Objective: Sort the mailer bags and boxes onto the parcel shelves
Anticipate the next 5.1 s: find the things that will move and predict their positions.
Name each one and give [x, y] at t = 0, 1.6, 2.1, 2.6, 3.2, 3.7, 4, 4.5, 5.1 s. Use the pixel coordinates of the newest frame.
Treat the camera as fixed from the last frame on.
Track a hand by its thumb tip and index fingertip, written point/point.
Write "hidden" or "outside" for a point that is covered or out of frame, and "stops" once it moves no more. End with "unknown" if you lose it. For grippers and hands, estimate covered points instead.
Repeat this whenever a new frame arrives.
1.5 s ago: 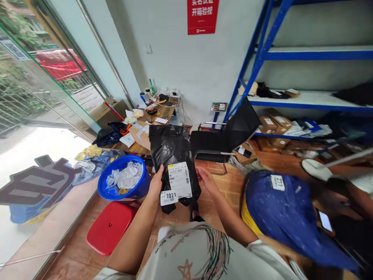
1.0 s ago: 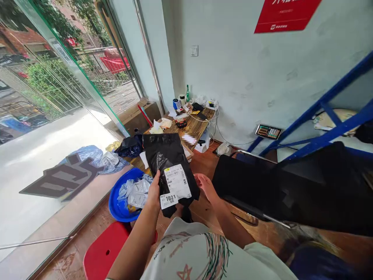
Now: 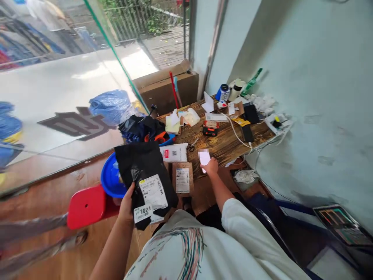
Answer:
black mailer bag with 1021 sticker: [146, 181] [114, 218] outside stops
smartphone with lit screen: [205, 159] [169, 209] [173, 216] [172, 211] [168, 214] [163, 221] [163, 221] [164, 220] [166, 213]
left hand: [138, 184]/[146, 182] [122, 203]/[131, 201] [105, 232]/[97, 217] [113, 251]/[119, 242] [133, 234]/[140, 221] [144, 222]/[141, 233] [144, 223]/[143, 231] [148, 223]/[147, 223] outside/[152, 220]
right hand: [202, 166]/[210, 159] [147, 273]/[161, 216] [166, 223]/[167, 218] [171, 212]/[165, 210] [166, 222]/[164, 215] [162, 231]/[159, 222] [159, 233]/[158, 222] [158, 233]/[157, 222] [157, 244]/[159, 223]

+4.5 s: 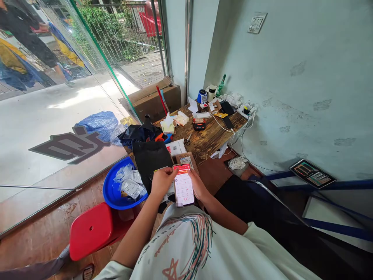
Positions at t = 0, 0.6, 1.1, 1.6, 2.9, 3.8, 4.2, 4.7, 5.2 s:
smartphone with lit screen: [184, 185] [185, 177] [180, 175] [179, 174] [180, 172] [183, 174] [183, 175] [184, 177] [185, 179]
left hand: [178, 169]/[176, 176] [182, 200]/[179, 170] [178, 196]/[173, 167] [177, 192]/[171, 165] [178, 191]/[172, 164] [180, 194]/[175, 166] [179, 195]/[174, 167] [181, 198]/[174, 169] [181, 199]/[174, 169]
right hand: [187, 170]/[183, 171] [190, 169]/[186, 164] [183, 188]/[180, 169] [181, 177]/[179, 167] [181, 184]/[180, 168] [188, 162]/[182, 167] [197, 171]/[193, 159] [191, 177]/[194, 161] [197, 184]/[197, 165]

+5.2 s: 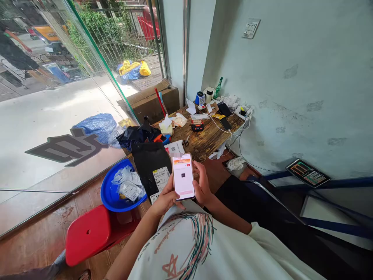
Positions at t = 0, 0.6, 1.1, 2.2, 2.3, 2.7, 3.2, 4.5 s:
black mailer bag with 1021 sticker: [152, 168] [152, 168] [152, 168] [152, 168] [152, 168] [152, 168] [123, 188] [151, 172]
smartphone with lit screen: [183, 177] [182, 178] [182, 177] [184, 175] [184, 173] [197, 155] [199, 148] [196, 151]
left hand: [180, 197]/[173, 169] [179, 198]/[173, 169] [177, 197]/[172, 168] [180, 193]/[177, 167] [181, 189]/[178, 165] [156, 166]/[143, 159] [111, 195]/[109, 197] [144, 177]/[147, 176]
right hand: [194, 182]/[194, 164] [193, 198]/[187, 185] [198, 184]/[189, 168] unknown

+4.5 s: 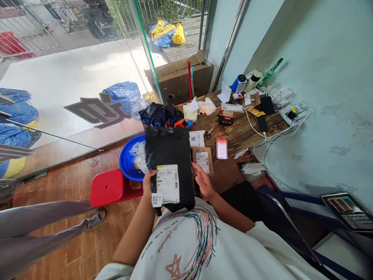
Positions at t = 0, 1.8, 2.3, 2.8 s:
black mailer bag with 1021 sticker: [170, 167] [168, 147] stops
small flat cardboard box with white label: [202, 161] [174, 174] [175, 176] [171, 177]
left hand: [161, 171]/[164, 169] [158, 171]/[160, 169] [155, 180]/[156, 171] [163, 188]/[158, 173]
right hand: [194, 177]/[192, 164] [172, 201]/[184, 171] [197, 176]/[203, 165] [188, 173]/[181, 171]

